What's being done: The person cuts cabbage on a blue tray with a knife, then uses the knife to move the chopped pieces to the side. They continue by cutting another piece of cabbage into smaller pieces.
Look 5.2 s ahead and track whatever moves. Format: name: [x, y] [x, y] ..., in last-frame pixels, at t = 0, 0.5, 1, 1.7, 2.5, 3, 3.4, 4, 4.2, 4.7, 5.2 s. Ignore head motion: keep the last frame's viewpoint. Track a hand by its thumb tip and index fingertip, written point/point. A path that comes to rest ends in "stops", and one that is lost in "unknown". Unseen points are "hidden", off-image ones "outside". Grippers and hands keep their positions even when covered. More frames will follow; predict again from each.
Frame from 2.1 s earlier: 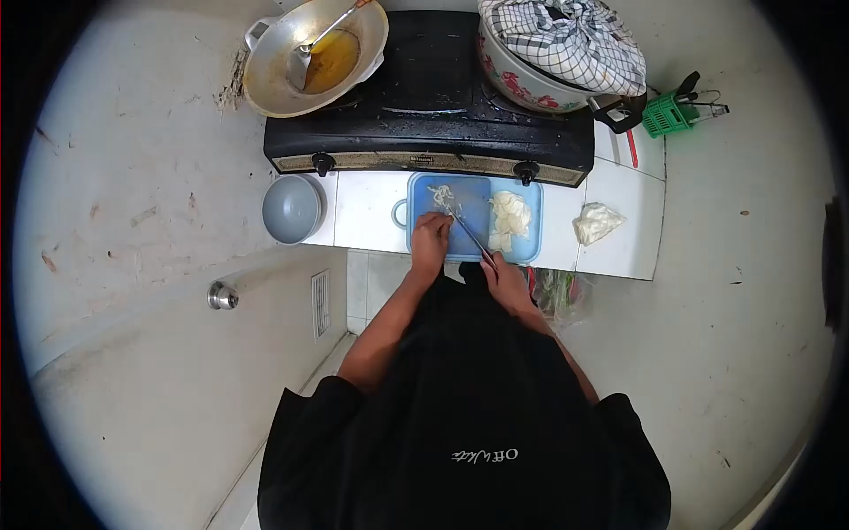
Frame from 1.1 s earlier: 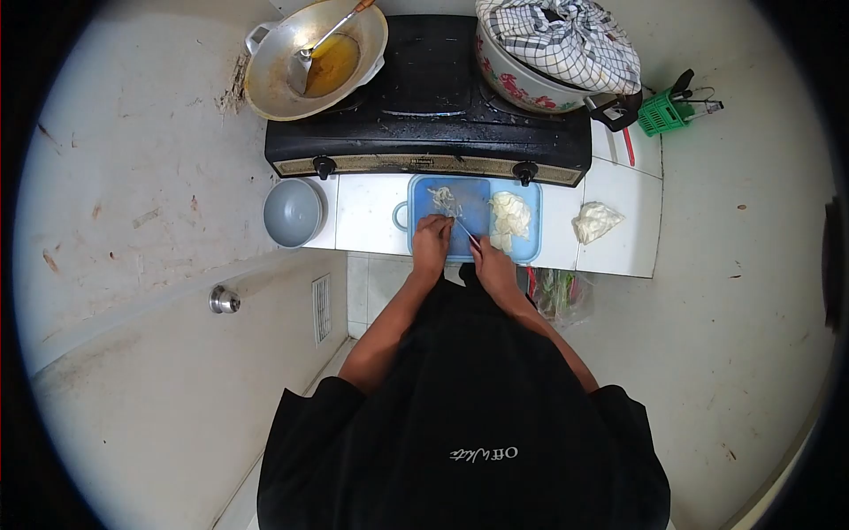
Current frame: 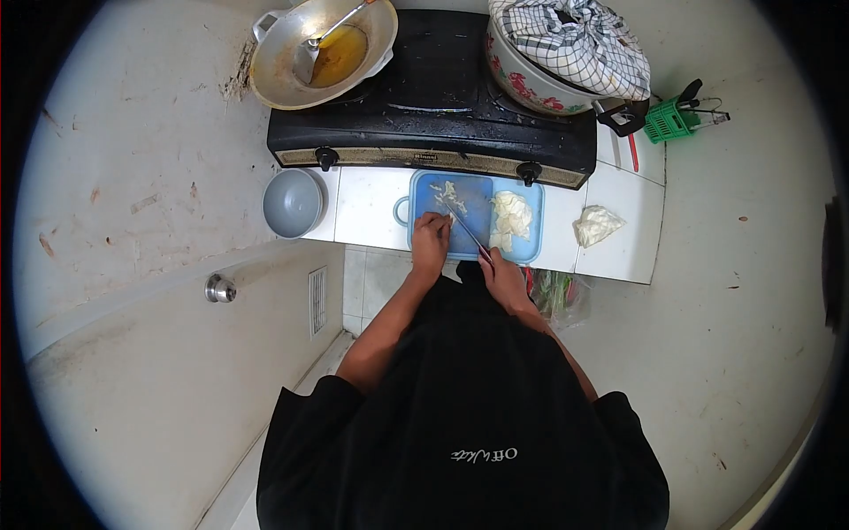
kitchen knife with red handle: [472, 237] [471, 236] [471, 221] [469, 233] [463, 224] [474, 230] [471, 235] [474, 230] [471, 231] [470, 236] [459, 222]
right hand: [481, 259]/[490, 258] [479, 258]/[487, 256] [480, 243]/[488, 242] [477, 254]/[485, 251] [469, 245]/[478, 243] [480, 249]/[490, 250] [480, 255]/[490, 258] [483, 250]/[492, 253] [480, 252]/[490, 254] [478, 254]/[488, 256] [466, 238]/[477, 238]

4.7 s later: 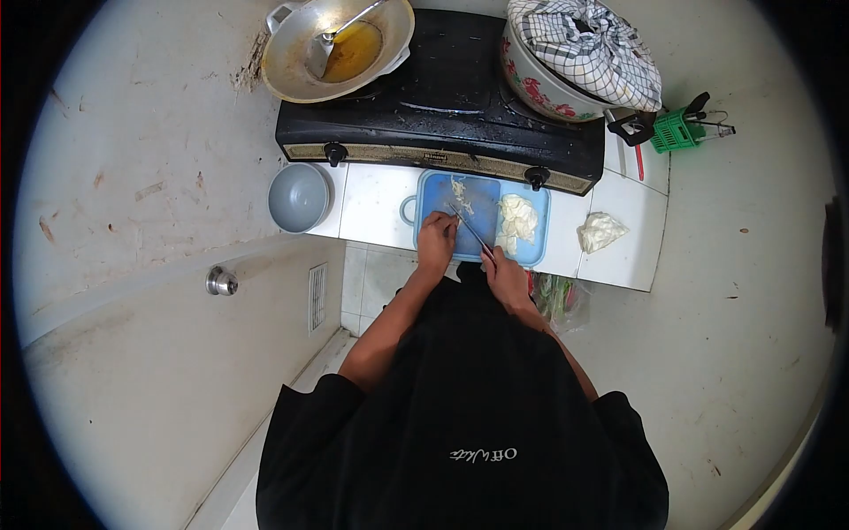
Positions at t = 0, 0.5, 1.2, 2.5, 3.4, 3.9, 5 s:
kitchen knife with red handle: [476, 237] [465, 223] [477, 239] [479, 229] [476, 236] [475, 237] [470, 227]
right hand: [483, 255]/[493, 258] [472, 239]/[483, 240] [487, 261]/[496, 262] [488, 250]/[497, 252] [488, 259]/[497, 260] [485, 258]/[496, 258] [479, 247]/[488, 247]

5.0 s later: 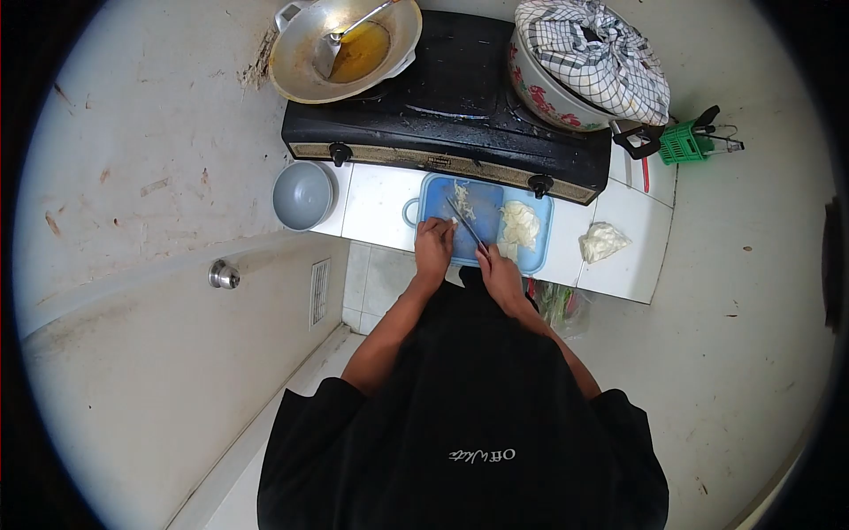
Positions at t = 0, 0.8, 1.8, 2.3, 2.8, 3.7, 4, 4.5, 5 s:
right hand: [479, 252]/[488, 253] [481, 261]/[491, 261] [478, 258]/[490, 257] [475, 242]/[486, 242] [482, 261]/[490, 261] [479, 260]/[491, 260] [471, 245]/[482, 244] [483, 265]/[495, 266] [482, 268]/[494, 269]

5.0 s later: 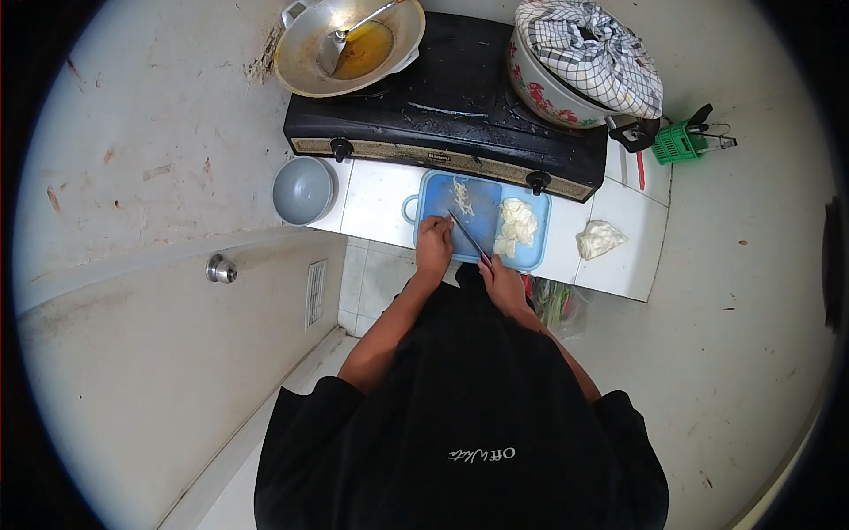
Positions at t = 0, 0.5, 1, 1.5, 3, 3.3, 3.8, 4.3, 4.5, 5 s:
right hand: [481, 264]/[492, 265] [477, 260]/[488, 261] [481, 250]/[491, 250] [477, 262]/[485, 262] [473, 265]/[484, 264] [472, 266]/[483, 267] [473, 265]/[484, 266] [465, 250]/[476, 251] [472, 250]/[482, 251] [476, 259]/[485, 259]

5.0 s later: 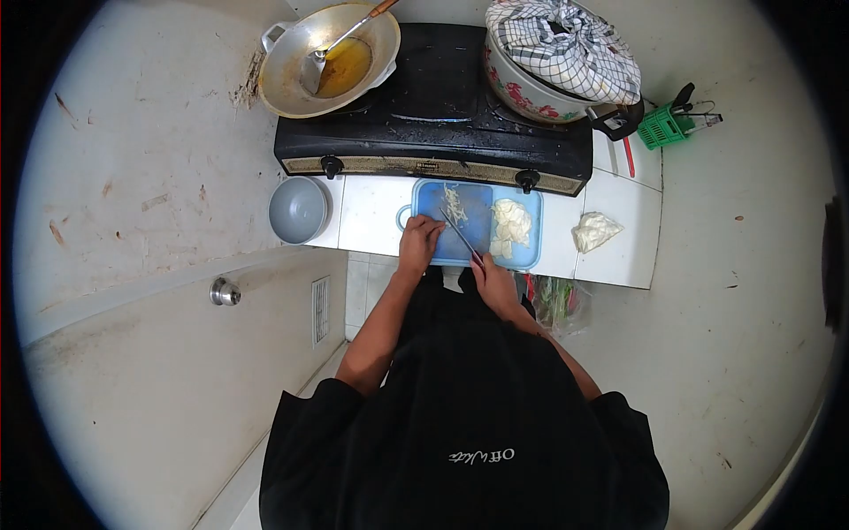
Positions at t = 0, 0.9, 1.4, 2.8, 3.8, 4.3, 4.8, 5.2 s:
kitchen knife with red handle: [466, 242] [457, 243] [457, 245] [530, 213] [504, 219] [495, 220] [492, 221] [488, 224]
pale cabbage leaf piece: hidden hidden hidden [506, 245] [467, 212] [456, 233] stops
left hand: [441, 229]/[443, 224] [435, 231]/[437, 224] [433, 233]/[435, 226] [494, 257]/[507, 248] [464, 220]/[463, 212] [450, 239]/[453, 232] [451, 232]/[449, 225] [453, 243]/[458, 235]
right hand: [472, 262]/[482, 261] [467, 263]/[477, 263] [465, 266]/[475, 265] [528, 237]/[527, 242] [508, 240]/[511, 244] [500, 243]/[503, 246] [496, 244]/[500, 247] [493, 246]/[496, 247]

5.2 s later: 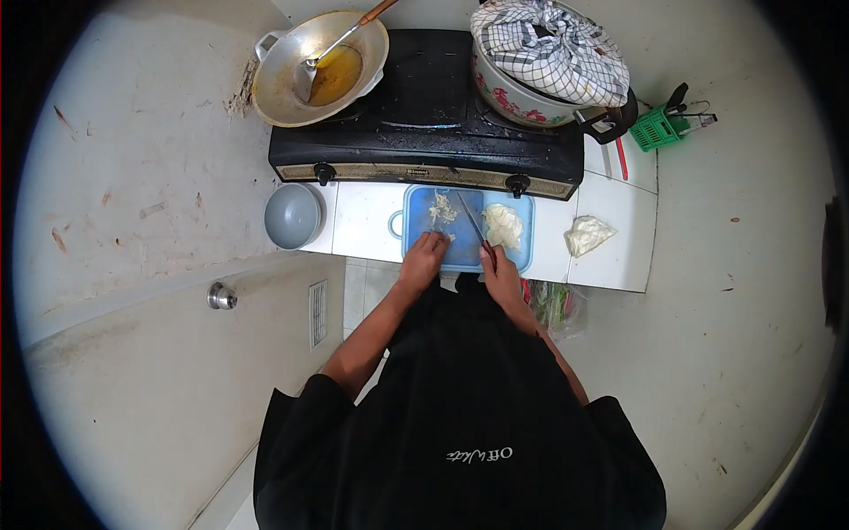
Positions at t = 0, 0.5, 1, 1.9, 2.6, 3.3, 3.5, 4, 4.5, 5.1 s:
kitchen knife with red handle: [478, 229] [477, 233] [476, 232] [467, 253] [463, 252] [455, 240] [461, 250] [459, 249] [453, 241] [460, 252]
left hand: [444, 249]/[448, 240] [450, 246]/[449, 240] [441, 230]/[441, 222] [440, 242]/[440, 233] stops
right hand: [482, 251]/[487, 252] [481, 254]/[486, 255] [481, 252]/[486, 254] [476, 271]/[484, 270] [472, 269]/[482, 269] [463, 259]/[473, 259] [469, 268]/[479, 267] [467, 268]/[480, 269] [461, 259]/[472, 259] [470, 270]/[482, 270]

